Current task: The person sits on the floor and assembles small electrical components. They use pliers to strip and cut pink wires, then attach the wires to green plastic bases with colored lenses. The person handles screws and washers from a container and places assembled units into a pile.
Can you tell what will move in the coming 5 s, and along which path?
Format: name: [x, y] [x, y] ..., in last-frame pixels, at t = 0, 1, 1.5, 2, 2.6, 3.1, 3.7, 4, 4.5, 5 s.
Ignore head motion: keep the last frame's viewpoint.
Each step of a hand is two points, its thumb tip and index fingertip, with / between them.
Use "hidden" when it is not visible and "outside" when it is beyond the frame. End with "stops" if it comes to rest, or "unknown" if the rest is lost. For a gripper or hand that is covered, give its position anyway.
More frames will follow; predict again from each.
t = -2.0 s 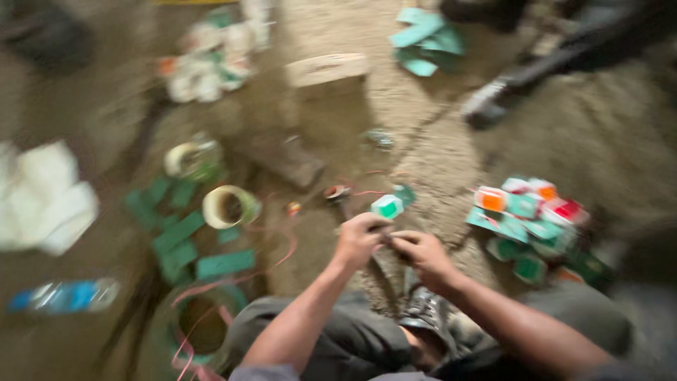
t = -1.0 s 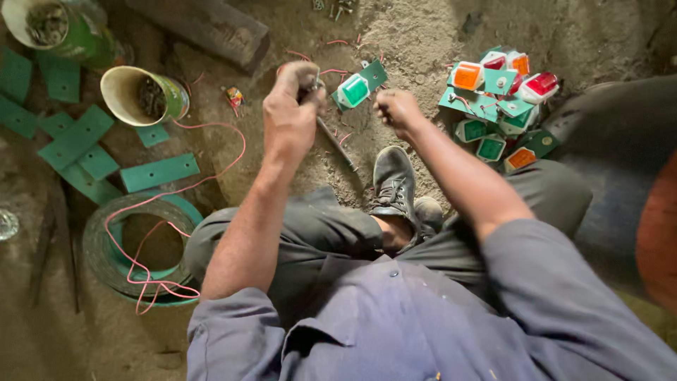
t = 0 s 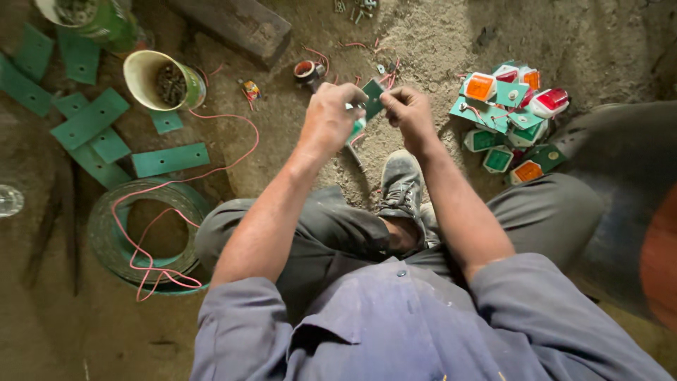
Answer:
green lamp on green mounting strip with wires: [364, 110] [357, 124] [365, 143] [351, 139] [355, 132] [354, 136] [357, 141] [359, 140] [350, 125] [345, 134]
left hand: [361, 114]/[361, 100] [370, 98]/[367, 90] [375, 104]/[377, 95] [362, 119]/[365, 107] [362, 116]/[361, 102] [363, 118]/[361, 107] [368, 126]/[366, 112] [367, 117]/[368, 104] [356, 98]/[353, 90] [328, 106]/[337, 94]
right hand: [384, 95]/[383, 100] [381, 108]/[372, 116] [379, 101]/[358, 94] [420, 67]/[410, 57] [374, 100]/[368, 88] [372, 112]/[363, 101] [374, 121]/[366, 113] [372, 116]/[365, 114] [369, 114]/[367, 117] [381, 112]/[378, 104]

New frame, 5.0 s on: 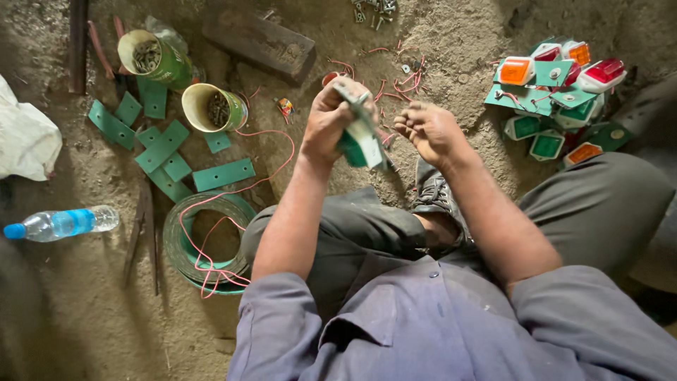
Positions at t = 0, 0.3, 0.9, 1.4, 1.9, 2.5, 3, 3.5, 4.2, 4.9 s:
green lamp on green mounting strip with wires: [361, 132] [346, 141] [286, 139] [312, 123] [347, 114] [368, 115] [372, 122] [372, 127] stops
small metal bolt: [362, 99] [348, 109] [277, 106] [310, 83] hidden hidden hidden hidden hidden hidden
left hand: [348, 109]/[356, 97] [323, 116]/[340, 98] [256, 123]/[266, 107] [288, 104]/[306, 83] [354, 88]/[351, 75] [378, 90]/[375, 84] [383, 95]/[383, 88] [385, 101]/[388, 92] stops
right hand: [409, 110]/[406, 104] [403, 103]/[397, 99] [338, 128]/[344, 119] [335, 128]/[334, 126] [369, 79]/[366, 80] [405, 65]/[400, 76] [405, 85]/[393, 87] [398, 95]/[390, 89] [403, 88]/[396, 91] [406, 78]/[401, 97]

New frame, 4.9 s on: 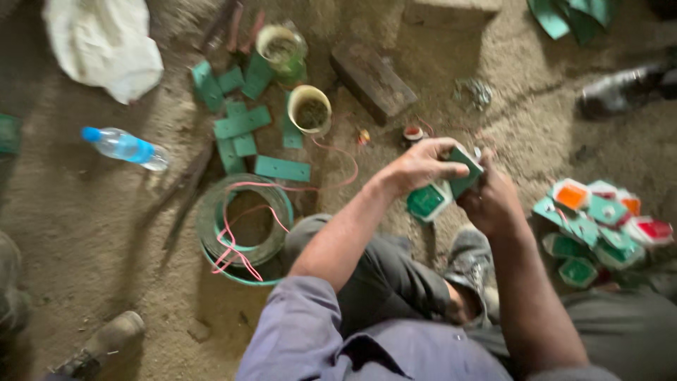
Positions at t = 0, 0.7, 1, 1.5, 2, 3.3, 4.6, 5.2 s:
green lamp on green mounting strip with wires: [440, 188] [425, 185] [423, 189] [426, 191] [432, 193] [427, 193] [454, 164] [469, 163]
small metal bolt: hidden hidden hidden [458, 158] hidden hidden [465, 149] [484, 155]
left hand: [468, 171]/[471, 164] [440, 161]/[455, 145] [442, 167]/[461, 147] [449, 168]/[470, 149] [456, 171]/[475, 150] [449, 168]/[458, 154] [457, 170]/[453, 140] [473, 178]/[468, 144]
right hand: [482, 160]/[471, 173] [478, 160]/[466, 158] [456, 171]/[455, 162] [458, 177]/[459, 165] [468, 164]/[455, 172] [464, 168]/[451, 175] [470, 160]/[473, 148] [489, 161]/[490, 158]

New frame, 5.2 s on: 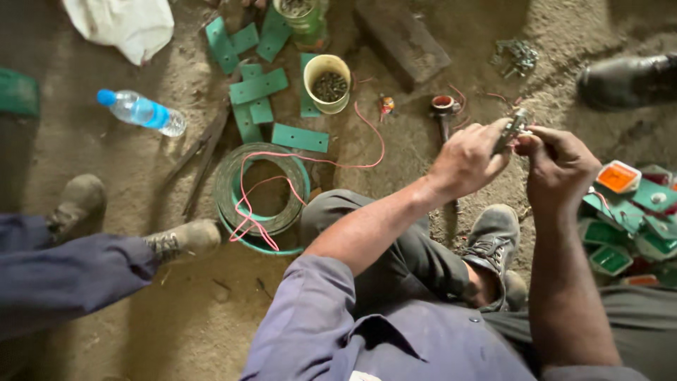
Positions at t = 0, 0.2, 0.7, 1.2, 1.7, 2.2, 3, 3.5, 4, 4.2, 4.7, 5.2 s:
green lamp on green mounting strip with wires: [505, 138] [529, 131] [551, 113] [529, 131] [496, 144] [503, 144] [507, 138] [486, 159] [474, 173] [469, 165] [454, 152] [450, 149]
small metal bolt: [523, 129] [542, 128] [532, 131] [522, 134] [511, 137] [513, 137] [515, 139] [503, 140] [492, 141] [484, 133] [462, 118] [457, 116]
left hand: [507, 155]/[505, 116] [517, 154]/[524, 116] [535, 138]/[541, 108] [527, 150]/[529, 118] [495, 158]/[501, 129] [493, 164]/[499, 130] [512, 141]/[498, 141] [494, 158]/[495, 134] [491, 153]/[482, 161] [482, 147]/[485, 148] [464, 131]/[467, 131] [459, 130]/[462, 131]
right hand: [527, 137]/[530, 133] [560, 124]/[543, 152] [547, 131]/[554, 145] [543, 134]/[542, 140] [518, 143]/[522, 141] [522, 133]/[519, 144] [527, 137]/[526, 132] [507, 152]/[516, 145] [514, 135]/[517, 130] [494, 110]/[494, 115] [502, 63]/[501, 51] [487, 76]/[493, 69]

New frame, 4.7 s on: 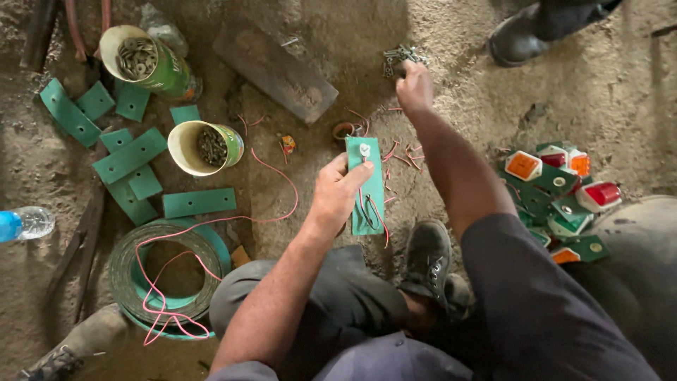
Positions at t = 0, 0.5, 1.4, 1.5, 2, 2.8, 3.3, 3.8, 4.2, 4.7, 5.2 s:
green lamp on green mounting strip with wires: [366, 187] [363, 182] [369, 174] [368, 172] [295, 145] [330, 148] [360, 134] [374, 137] [381, 139] stops
small metal bolt: [365, 150] [362, 146] [366, 137] [364, 136] [275, 106] [328, 112] [369, 126] hidden hidden hidden hidden
left hand: [370, 164]/[374, 162] [366, 161]/[370, 160] [372, 151]/[374, 154] [371, 148]/[372, 149] [287, 117]/[288, 117] [331, 127]/[321, 111] [366, 140]/[354, 136] [381, 145]/[369, 138] [385, 148]/[376, 133] stops
right hand: [398, 71]/[394, 58] [389, 81]/[394, 73] [391, 69]/[394, 67] [391, 79]/[392, 80] [381, 131]/[378, 130] [359, 96]/[364, 94] [373, 124]/[375, 114] [391, 141]/[396, 124] [399, 136]/[401, 124] [398, 137]/[397, 125] [398, 136]/[397, 129]

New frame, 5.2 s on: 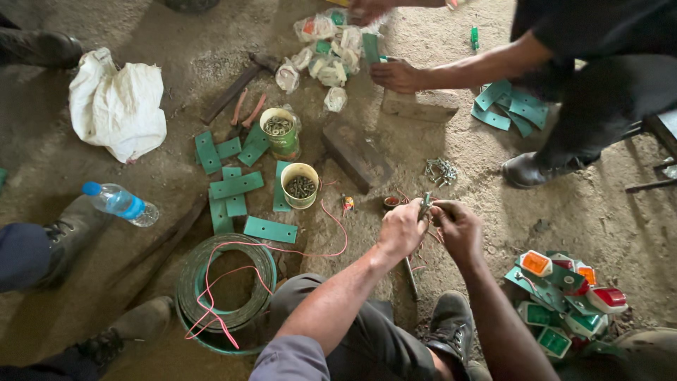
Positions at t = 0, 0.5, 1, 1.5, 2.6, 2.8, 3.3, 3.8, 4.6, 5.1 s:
green lamp on green mounting strip with wires: [423, 210] [423, 209] [423, 210] [422, 208] [432, 222] [433, 221] [436, 217] [430, 222] [446, 220] [439, 213]
left hand: [422, 218]/[420, 205] [427, 217]/[423, 203] [430, 218]/[425, 206] [426, 219]/[420, 207] [432, 232]/[431, 219] [431, 232]/[428, 219] [438, 229]/[431, 217] [432, 233]/[430, 219] [451, 234]/[451, 218] [439, 224]/[438, 213]
right hand: [435, 210]/[435, 205] [435, 212]/[437, 202] [438, 214]/[438, 207] [425, 213]/[429, 217] [443, 213]/[440, 226] [446, 214]/[442, 225] [444, 220]/[445, 218] [440, 214]/[439, 216] [453, 219]/[450, 211] [439, 216]/[442, 222]

